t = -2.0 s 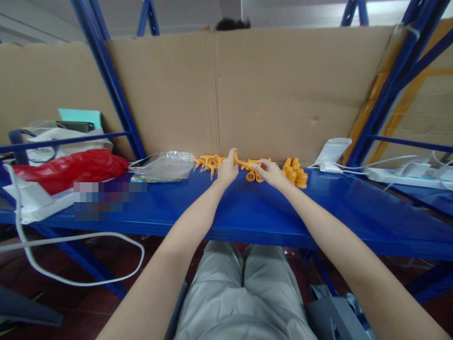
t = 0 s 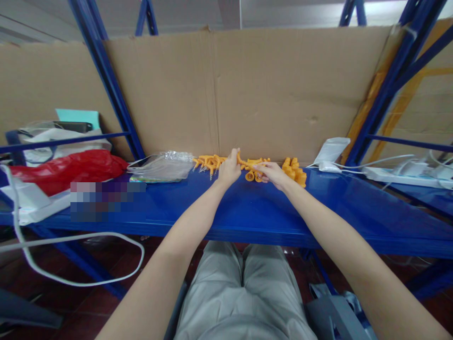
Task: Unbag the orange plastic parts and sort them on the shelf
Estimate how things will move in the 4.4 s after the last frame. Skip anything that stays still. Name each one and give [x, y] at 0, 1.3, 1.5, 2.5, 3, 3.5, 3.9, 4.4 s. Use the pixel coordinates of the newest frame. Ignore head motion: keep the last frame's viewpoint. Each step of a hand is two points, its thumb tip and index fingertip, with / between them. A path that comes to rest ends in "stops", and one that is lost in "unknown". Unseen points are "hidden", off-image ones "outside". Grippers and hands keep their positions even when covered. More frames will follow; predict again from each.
orange T-handle corkscrew: [240, 160] [240, 161] [240, 160] [240, 163] [240, 165] [238, 164] [234, 161] [229, 161]
orange plastic sleeve: [256, 169] [257, 166] [256, 165] [258, 166] [267, 163] [282, 159] [278, 164] [274, 168]
left hand: [237, 164]/[240, 150] [237, 165]/[238, 152] [238, 165]/[237, 152] [241, 168]/[239, 156] [243, 169]/[238, 158] [241, 168]/[236, 157] [237, 166]/[233, 156] [234, 167]/[227, 156]
right hand: [249, 164]/[253, 172] [251, 168]/[250, 168] [254, 168]/[252, 161] [258, 169]/[252, 162] [269, 163]/[262, 162] [280, 159]/[280, 152] [273, 165]/[273, 162] [271, 170]/[269, 167]

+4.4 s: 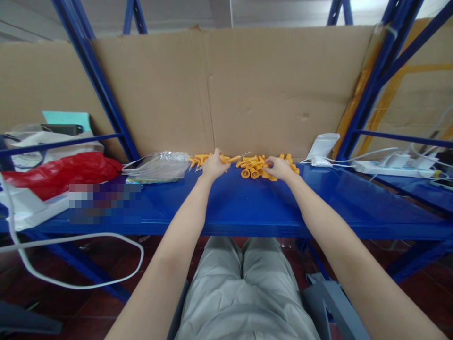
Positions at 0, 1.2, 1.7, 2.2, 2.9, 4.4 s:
orange T-handle corkscrew: hidden [243, 167] [245, 170] [259, 153] [251, 159] [209, 155]
left hand: [229, 165]/[222, 154] [236, 170]/[236, 160] [238, 168]/[240, 148] [255, 173]/[253, 174] [250, 170]/[248, 175] [213, 165]/[214, 168]
right hand: [265, 167]/[263, 164] [247, 165]/[248, 174] [241, 179]/[247, 180] [249, 161]/[255, 166] [250, 169]/[246, 167] [251, 183]/[244, 173]

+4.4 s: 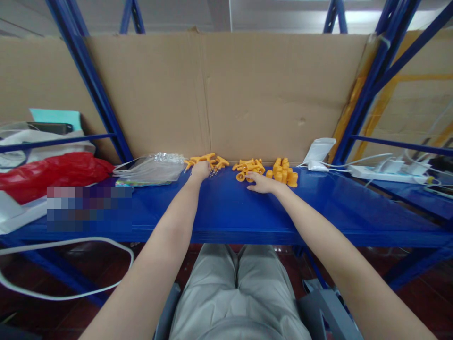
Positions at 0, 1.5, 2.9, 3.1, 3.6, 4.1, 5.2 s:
orange corkscrew with sleeve: hidden [245, 174] [240, 175] [242, 166] stops
left hand: [209, 168]/[210, 171] [242, 176]/[242, 175] [243, 165]/[239, 171] [237, 174]/[240, 164] [231, 166]/[235, 156] [235, 170]/[235, 158] [235, 171]/[236, 158]
right hand: [247, 187]/[240, 177] [250, 180]/[246, 179] [243, 173]/[243, 171] [246, 167]/[246, 163] [248, 168]/[245, 163] [254, 173]/[250, 167] [250, 171]/[247, 166]

